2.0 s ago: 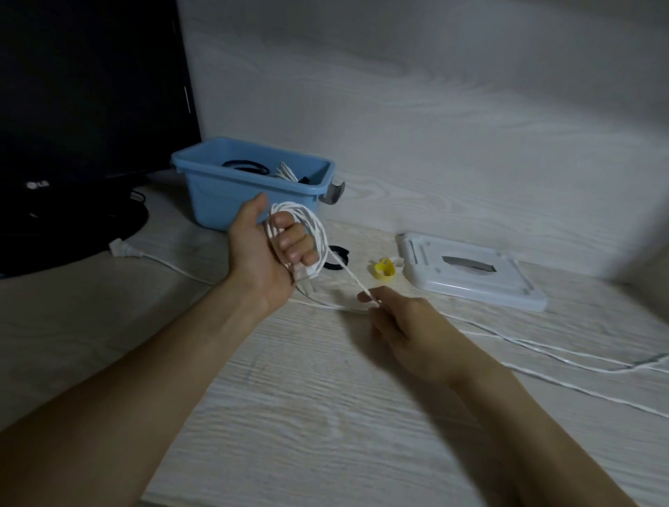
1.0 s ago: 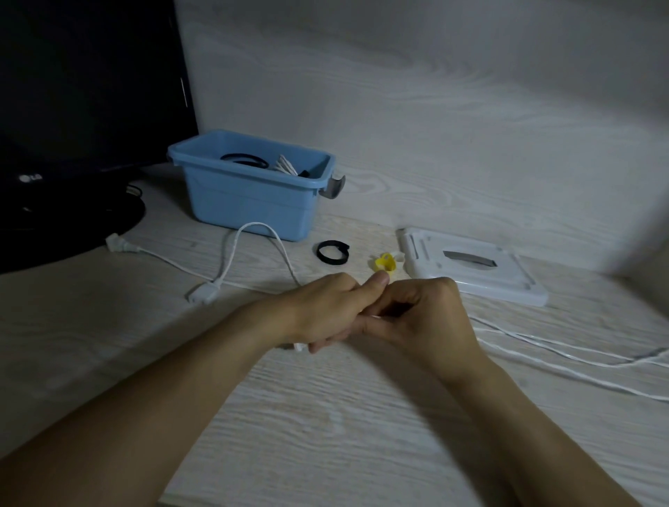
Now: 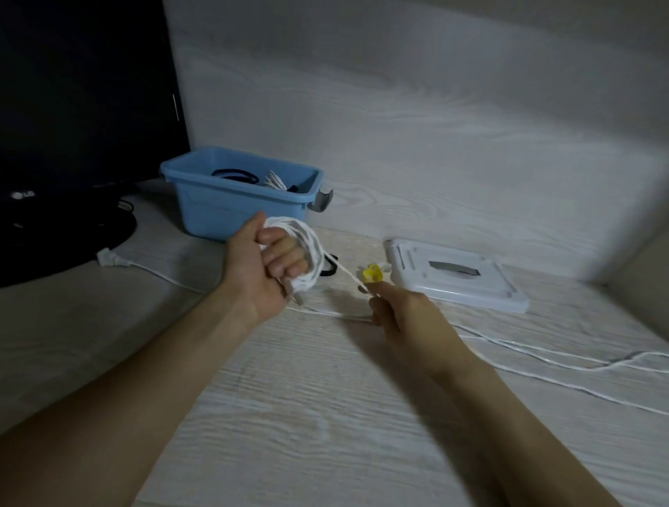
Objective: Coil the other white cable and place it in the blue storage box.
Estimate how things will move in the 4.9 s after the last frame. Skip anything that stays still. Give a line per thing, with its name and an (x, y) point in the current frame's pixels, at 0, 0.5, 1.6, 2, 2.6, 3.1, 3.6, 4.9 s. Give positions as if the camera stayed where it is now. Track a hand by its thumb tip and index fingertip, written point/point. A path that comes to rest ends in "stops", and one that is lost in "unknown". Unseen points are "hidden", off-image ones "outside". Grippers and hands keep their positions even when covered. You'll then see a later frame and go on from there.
white extension cable: (308, 246) (310, 272) (357, 339) (324, 333) (341, 325) (335, 303) (339, 304) (304, 264)
left hand: (269, 209)/(264, 239) (304, 223)/(312, 246) (379, 277)/(342, 344) (368, 295)/(367, 321) (369, 283)/(376, 318) (342, 270)/(350, 276) (356, 279)/(368, 287) (297, 222)/(306, 234)
right hand: (372, 299)/(358, 288) (339, 322)/(327, 326) (369, 292)/(392, 303) (355, 307)/(377, 309) (367, 284)/(377, 292) (375, 278)/(386, 288) (380, 276)/(386, 287) (368, 304)/(366, 315)

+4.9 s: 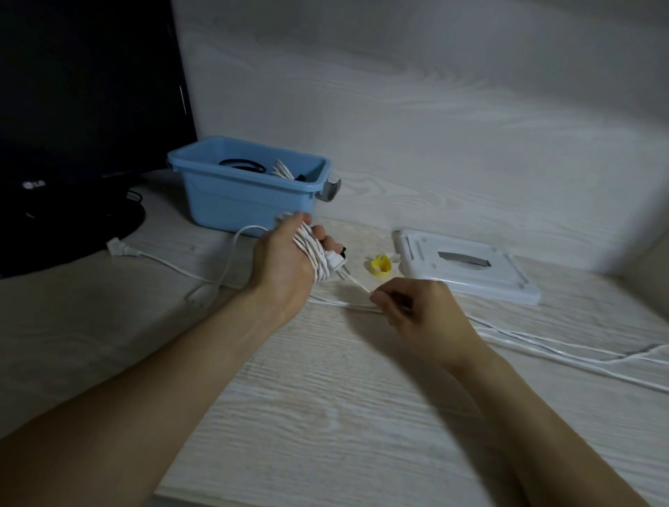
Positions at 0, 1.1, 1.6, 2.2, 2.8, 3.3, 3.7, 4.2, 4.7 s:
white extension cable: (313, 253) (310, 255) (316, 244) (367, 289) (373, 293) (363, 269) (269, 247) (333, 236) (366, 300)
left hand: (305, 210)/(314, 222) (291, 211)/(302, 233) (310, 212)/(298, 233) (361, 249)/(343, 270) (377, 255)/(353, 286) (341, 222)/(326, 253) (225, 205)/(245, 218) (346, 241)/(344, 261) (377, 259)/(344, 305)
right hand: (377, 293)/(375, 305) (342, 327)/(341, 337) (391, 282)/(395, 298) (374, 282)/(372, 265) (398, 256)/(398, 262) (393, 257)/(387, 274) (358, 298)/(355, 310) (361, 284)/(357, 294) (385, 269)/(394, 281)

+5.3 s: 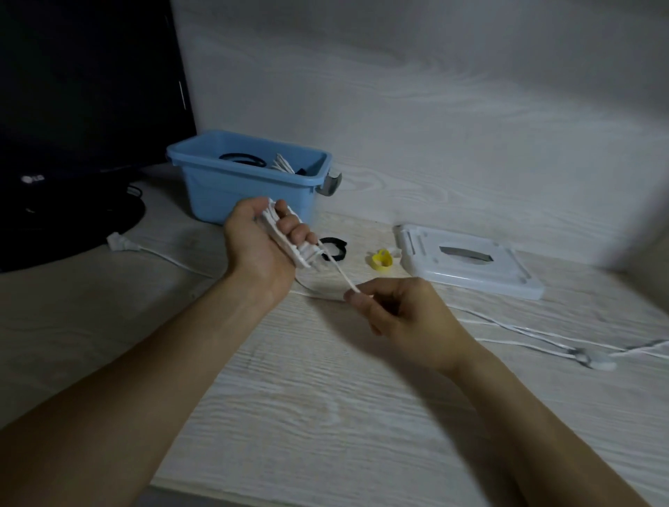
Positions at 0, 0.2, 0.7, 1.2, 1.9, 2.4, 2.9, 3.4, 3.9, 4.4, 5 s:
white extension cable: (286, 240) (308, 243) (362, 267) (363, 276) (277, 236) (311, 221) (367, 290) (325, 307) (357, 322) (344, 254) (339, 249)
white cable tie: (395, 253) (395, 253) (395, 253) (395, 253) (395, 253) (395, 253) (395, 253) (395, 253) (395, 253) (395, 253) (393, 237)
left hand: (272, 197)/(282, 212) (303, 201)/(310, 212) (376, 282)/(371, 296) (368, 234)/(340, 284) (248, 190)/(280, 212) (336, 242)/(329, 228) (367, 238)/(371, 316) (365, 252)/(362, 303) (373, 295)/(371, 304) (328, 242)/(327, 263) (319, 226)/(326, 245)
right hand: (354, 295)/(350, 308) (338, 314)/(324, 312) (348, 305)/(364, 301) (396, 255)/(393, 260) (349, 301)/(334, 285) (347, 317)/(324, 296) (345, 304)/(357, 271) (349, 280)/(352, 276) (378, 264)/(373, 265) (419, 258)/(412, 250) (398, 245)/(393, 247)

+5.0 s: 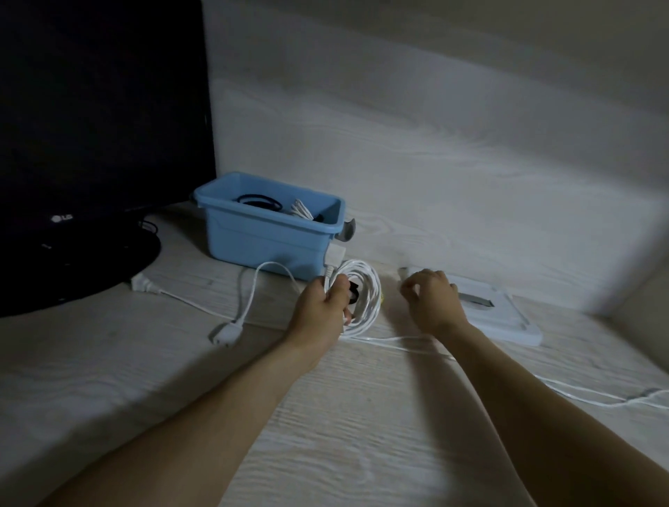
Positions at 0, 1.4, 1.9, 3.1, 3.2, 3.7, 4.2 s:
white extension cable: (361, 297) (385, 293) (385, 298) (399, 308) (401, 307) (389, 350) (395, 353)
white cable tie: (403, 282) (393, 320) (385, 308) hidden hidden hidden hidden
left hand: (342, 274)/(348, 292) (376, 297)/(387, 310) (383, 306)/(384, 322) (381, 314)/(398, 290) (384, 315)/(401, 291) (377, 326)/(398, 342) (393, 319)/(404, 345)
right hand: (409, 290)/(403, 292) (406, 318)/(404, 329) (384, 318)/(376, 326) (388, 315)/(387, 344) (391, 312)/(389, 346) (399, 311)/(407, 328) (396, 322)/(408, 321)

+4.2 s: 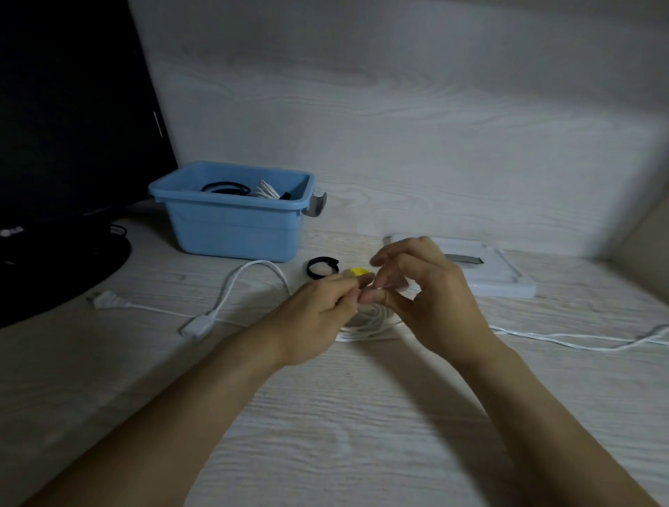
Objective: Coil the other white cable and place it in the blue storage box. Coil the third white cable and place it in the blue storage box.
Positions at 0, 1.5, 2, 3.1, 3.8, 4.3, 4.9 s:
white extension cable: (364, 322) (381, 331) (398, 336) (378, 311) (280, 150) (260, 184) (238, 182)
white cable tie: hidden (385, 301) (398, 307) (381, 274) hidden hidden (252, 178)
left hand: (360, 287)/(370, 313) (382, 307)/(373, 293) (395, 307)/(392, 292) (380, 263)/(416, 289) (282, 151)/(284, 171) (251, 176)/(232, 186) (324, 274)/(357, 276)
right hand: (361, 290)/(375, 287) (377, 276)/(383, 289) (385, 299)/(377, 294) (392, 272)/(395, 256) (424, 251)/(436, 240) (400, 273)/(408, 258) (343, 334)/(347, 316)

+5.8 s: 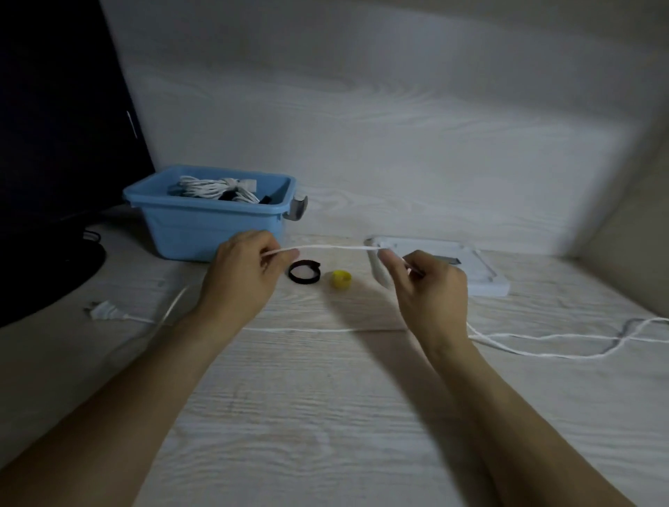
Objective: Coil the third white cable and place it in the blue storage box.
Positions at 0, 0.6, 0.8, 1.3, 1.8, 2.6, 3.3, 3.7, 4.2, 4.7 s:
white extension cable: (329, 247) (343, 252) (345, 267) (329, 234) (294, 327) (316, 303) (325, 259) (273, 251) (270, 274) (315, 279)
left hand: (295, 247)/(272, 261) (312, 263)/(317, 273) (331, 271)/(336, 278) (267, 221)/(251, 246) (255, 233)/(264, 231) (334, 267)/(335, 308) (299, 242)/(291, 267) (202, 231)/(218, 249) (254, 231)/(264, 221) (329, 271)/(334, 284)
right hand: (388, 245)/(406, 285) (384, 265)/(404, 224) (348, 274)/(347, 291) (380, 257)/(395, 250) (325, 346)/(309, 335) (332, 296)/(334, 289) (347, 276)/(340, 292) (356, 283)/(356, 292) (324, 337)/(315, 335) (326, 295)/(321, 307)

